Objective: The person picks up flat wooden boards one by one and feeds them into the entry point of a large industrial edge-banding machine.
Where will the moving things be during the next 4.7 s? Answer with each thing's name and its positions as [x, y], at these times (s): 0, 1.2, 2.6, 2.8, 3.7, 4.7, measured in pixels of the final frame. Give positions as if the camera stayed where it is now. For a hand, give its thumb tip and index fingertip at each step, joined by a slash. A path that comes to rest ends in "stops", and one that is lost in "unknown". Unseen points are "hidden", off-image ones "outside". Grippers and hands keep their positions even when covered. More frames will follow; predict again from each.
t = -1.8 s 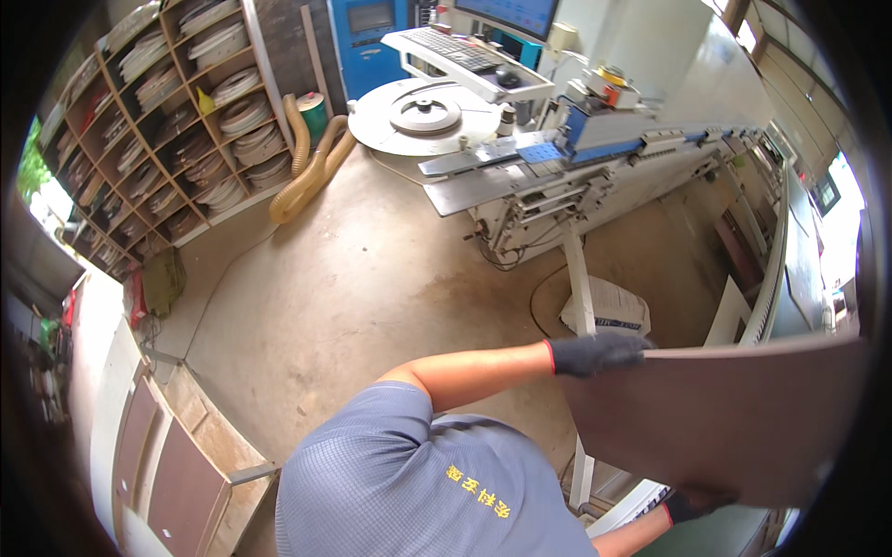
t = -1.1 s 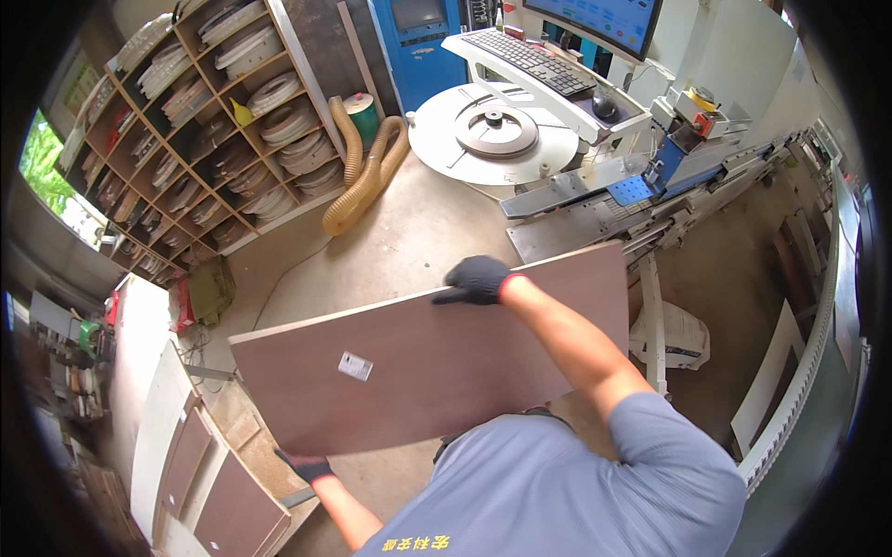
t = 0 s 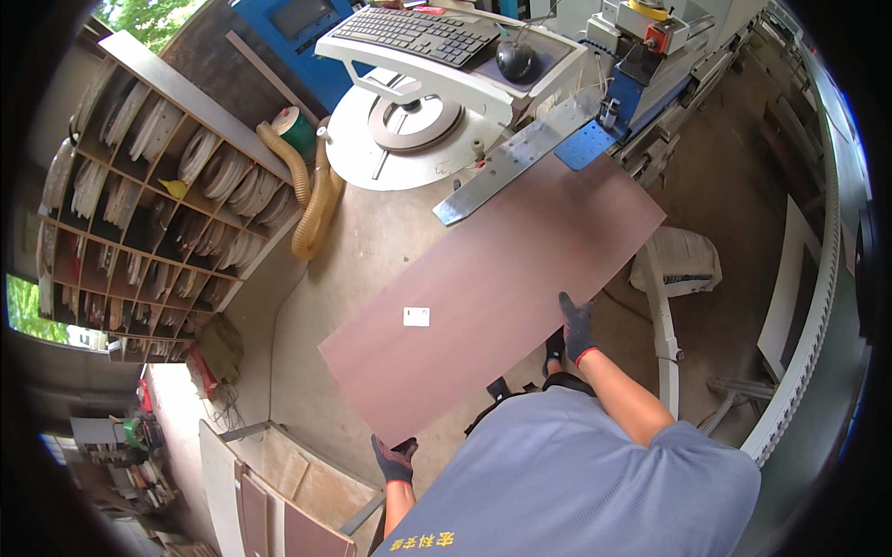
brown wooden board with white label: [495, 285] [597, 214] [717, 172] stops
left hand: [376, 430]/[394, 425] [493, 338]/[510, 354] [581, 291]/[571, 302] [535, 385]/[526, 379] [613, 472]/[611, 465] [590, 447]/[584, 442]
right hand: [563, 294]/[573, 287] [697, 177]/[686, 176] [659, 454]/[653, 451] [710, 476]/[709, 469] [678, 524]/[669, 524] [689, 539]/[684, 540]

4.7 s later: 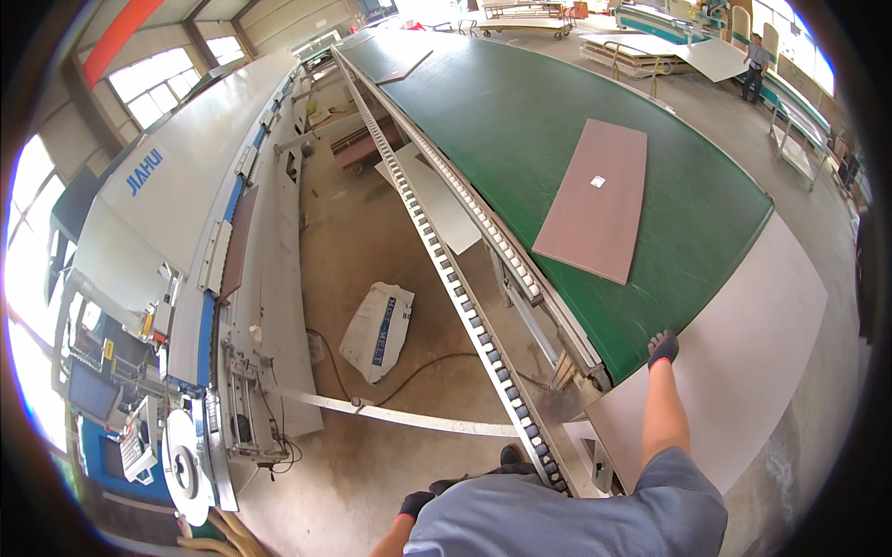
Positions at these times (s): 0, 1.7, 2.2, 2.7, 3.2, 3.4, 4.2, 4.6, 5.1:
brown wooden board with white label: [596, 196] [468, 408] [381, 345] [146, 538] outside outside [143, 491] [149, 474] [160, 459]
left hand: [432, 500]/[433, 501] [437, 406]/[439, 379] [225, 462]/[230, 439] [234, 542]/[218, 551] outside outside outside [288, 553]/[297, 546] [285, 540]/[296, 547]
right hand: [661, 331]/[661, 339] [589, 375]/[601, 359] [439, 307]/[442, 272] [194, 428]/[199, 425] outside outside [245, 461]/[254, 437] [248, 416]/[258, 407] [266, 469]/[276, 480]

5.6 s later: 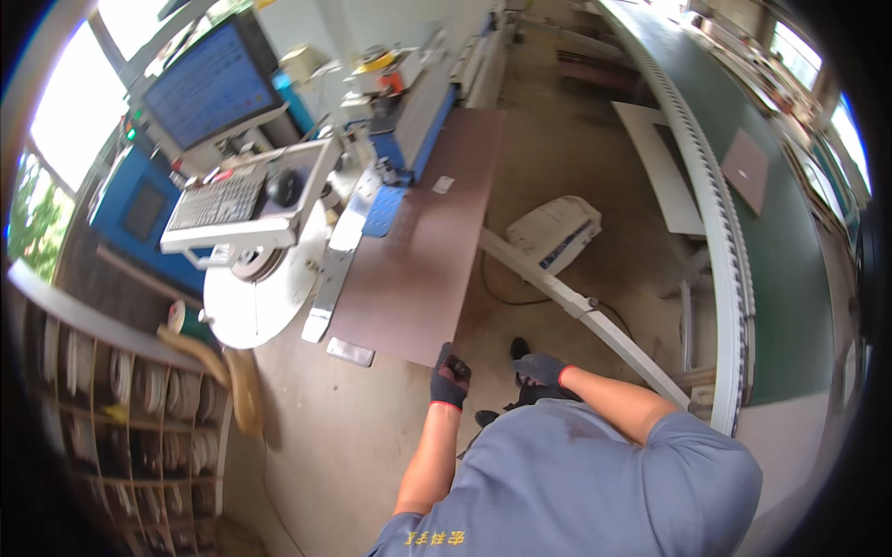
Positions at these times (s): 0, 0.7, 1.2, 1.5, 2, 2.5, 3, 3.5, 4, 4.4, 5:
brown wooden board with white label: [425, 230] [503, 43] stops
brown wooden board with white label: [746, 170] [746, 170] [746, 170] [746, 170] [746, 170] [746, 170] [781, 341] [745, 315] [740, 273] [695, 184] [386, 420]
left hand: [444, 344]/[444, 360] [452, 334]/[455, 342] [541, 424]/[535, 423] [555, 401]/[553, 396] [604, 411]/[597, 409] [599, 417]/[587, 419] [659, 386]/[651, 390] [743, 316]/[737, 305] [629, 315]/[633, 309] [628, 282]/[622, 252] outside/[322, 532]
right hand: [514, 365]/[519, 373] [685, 339]/[679, 337] [755, 380]/[751, 379] [763, 392]/[759, 392] [768, 394]/[761, 389] [773, 399]/[764, 398] [770, 418]/[767, 411] [764, 368]/[754, 354] [779, 312]/[777, 303] [753, 256]/[750, 247] [346, 340]/[368, 325]

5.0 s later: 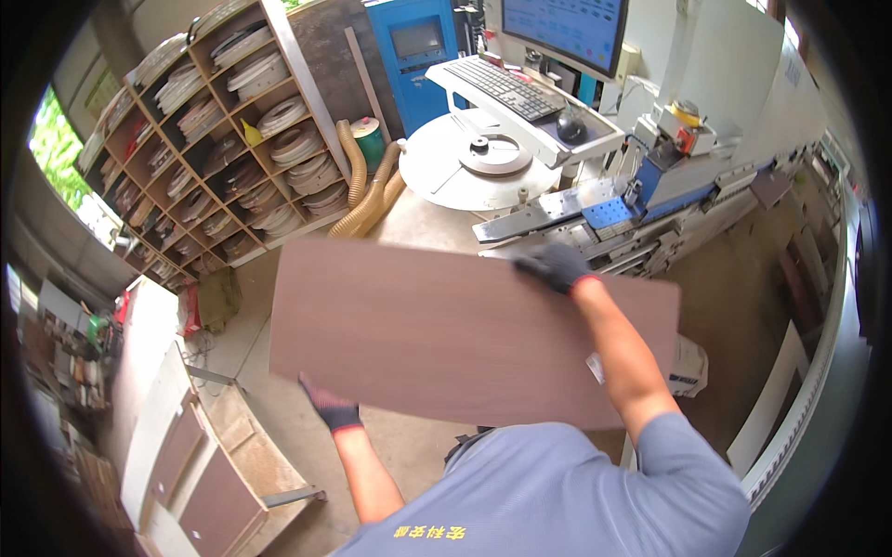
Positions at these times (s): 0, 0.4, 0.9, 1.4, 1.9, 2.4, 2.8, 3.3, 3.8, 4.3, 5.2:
brown wooden board with white label: [467, 334] [447, 372] [504, 314] [540, 284] [556, 294] [576, 280] [602, 268] [639, 255] [709, 253] stops
left hand: [304, 368]/[321, 345] [308, 494]/[309, 474] [351, 420]/[365, 405] [395, 384]/[410, 375] [461, 365]/[483, 377] [489, 357]/[490, 368] [557, 342]/[546, 347] [605, 318]/[600, 324] [557, 389]/[550, 392] [504, 486]/[499, 479] [541, 505]/[536, 499]
right hand: [521, 258]/[537, 267] [419, 326]/[435, 322] [604, 335]/[630, 327] [602, 316]/[607, 309] [660, 291]/[649, 291] [578, 333]/[571, 335] [571, 369]/[560, 375] [599, 470]/[579, 472] outside outside outside

